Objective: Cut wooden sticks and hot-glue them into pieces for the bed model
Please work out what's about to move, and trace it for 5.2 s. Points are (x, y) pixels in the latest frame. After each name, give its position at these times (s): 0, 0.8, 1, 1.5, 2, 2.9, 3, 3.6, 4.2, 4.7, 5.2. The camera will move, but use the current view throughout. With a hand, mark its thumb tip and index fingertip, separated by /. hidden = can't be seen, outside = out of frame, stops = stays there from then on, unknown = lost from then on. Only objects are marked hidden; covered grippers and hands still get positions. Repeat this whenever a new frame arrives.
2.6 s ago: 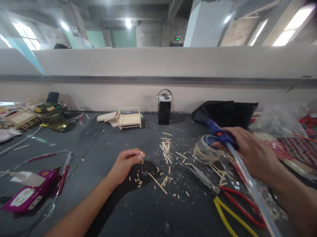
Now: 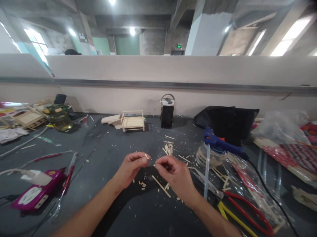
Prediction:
small wooden star piece: (147, 156) (151, 162) stops
left hand: (148, 159)/(149, 159) (153, 165)/(153, 165) (153, 166)/(153, 165) (153, 167)/(154, 166) (154, 167)/(154, 167) (153, 166)/(154, 166) (153, 165)/(153, 165) (154, 167)/(153, 166) (154, 166)/(153, 166) (153, 162)/(154, 160) (155, 164)/(156, 163)

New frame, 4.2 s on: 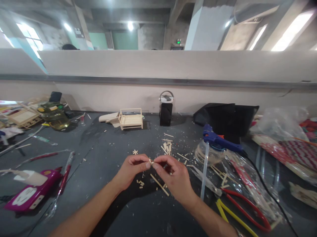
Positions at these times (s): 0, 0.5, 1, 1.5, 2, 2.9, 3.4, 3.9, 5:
blue hot glue gun: (215, 139) (215, 139) (215, 139) (215, 139) (215, 139) (215, 140) (216, 140) (244, 129) (179, 162)
small wooden star piece: (150, 161) (150, 159) (151, 160) (152, 161) (151, 161) (144, 153) (142, 152) (143, 152) (148, 157)
left hand: (151, 165)/(151, 164) (150, 161)/(152, 158) (152, 163)/(154, 162) (152, 165)/(153, 158) (151, 163)/(150, 162) (145, 155)/(146, 157) (143, 153)/(143, 157) (144, 153)/(144, 158) (148, 158)/(148, 161)
right hand: (156, 164)/(154, 164) (154, 165)/(152, 164) (154, 164)/(153, 164) (156, 163)/(155, 166) (154, 164)/(152, 166) (220, 149)/(217, 132) (217, 144)/(214, 130) (241, 133)/(227, 138) (176, 165)/(175, 172)

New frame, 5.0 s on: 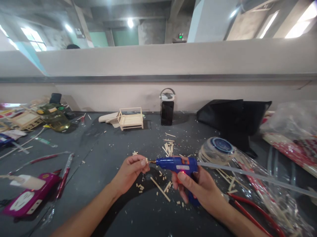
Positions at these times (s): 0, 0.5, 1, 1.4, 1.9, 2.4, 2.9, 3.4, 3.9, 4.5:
blue hot glue gun: (180, 167) (180, 166) (180, 168) (180, 167) (179, 167) (206, 163) (224, 139) (225, 144) stops
small wooden star piece: (147, 160) (147, 160) (147, 161) (147, 161) (148, 161) (146, 159) (141, 155) stops
left hand: (146, 161)/(147, 164) (147, 162)/(148, 165) (147, 162)/(148, 165) (148, 162)/(148, 165) (148, 162)/(148, 165) (146, 161)/(147, 164) (142, 157)/(143, 161) stops
right hand: (177, 171)/(175, 178) (176, 172)/(176, 180) (176, 173)/(178, 183) (176, 172)/(179, 183) (175, 172)/(180, 185) (197, 169)/(193, 147) (224, 144)/(219, 123) (219, 148)/(215, 141) (147, 187)/(141, 187) (143, 185)/(142, 186)

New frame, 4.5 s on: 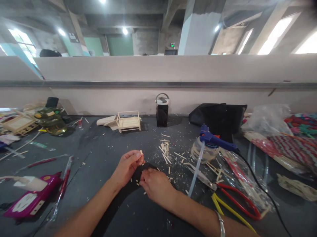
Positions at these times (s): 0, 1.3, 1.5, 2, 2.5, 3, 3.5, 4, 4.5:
small wooden star piece: (141, 152) (146, 158) stops
left hand: (142, 154)/(142, 158) (147, 159)/(148, 161) stops
right hand: (143, 181)/(142, 183) (153, 158)/(153, 156) (153, 158)/(153, 156) (153, 158)/(152, 156) (153, 158)/(152, 157) stops

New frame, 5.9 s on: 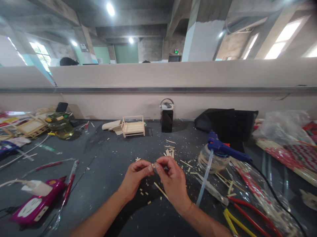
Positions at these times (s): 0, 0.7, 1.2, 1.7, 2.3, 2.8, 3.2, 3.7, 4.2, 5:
right hand: (157, 163)/(156, 165) (156, 165)/(154, 167) (156, 166)/(154, 168) (156, 167)/(154, 169) (152, 169)/(152, 166) (153, 169)/(151, 167) (154, 167)/(152, 167) (156, 166)/(155, 168) (154, 171)/(152, 171) (155, 170)/(152, 171)

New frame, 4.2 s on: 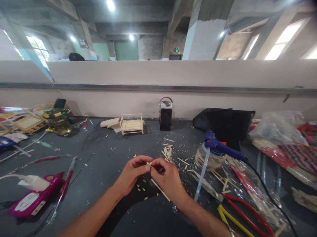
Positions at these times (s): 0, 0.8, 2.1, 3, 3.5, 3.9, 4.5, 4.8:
small wooden star piece: (149, 163) (149, 163) (149, 165) (147, 160) (146, 161) (147, 162) (151, 158) (155, 155)
left hand: (151, 167)/(151, 161) (150, 167)/(149, 163) (151, 168)/(149, 167) (149, 164)/(147, 161) (149, 165)/(146, 163) (151, 166)/(148, 162) (149, 164)/(149, 159) (144, 158)/(143, 164)
right hand: (151, 168)/(149, 168) (152, 167)/(149, 167) (152, 165)/(148, 168) (151, 166)/(148, 164) (152, 165)/(148, 166) (153, 164)/(150, 166) (156, 161)/(153, 163) (159, 158)/(156, 161)

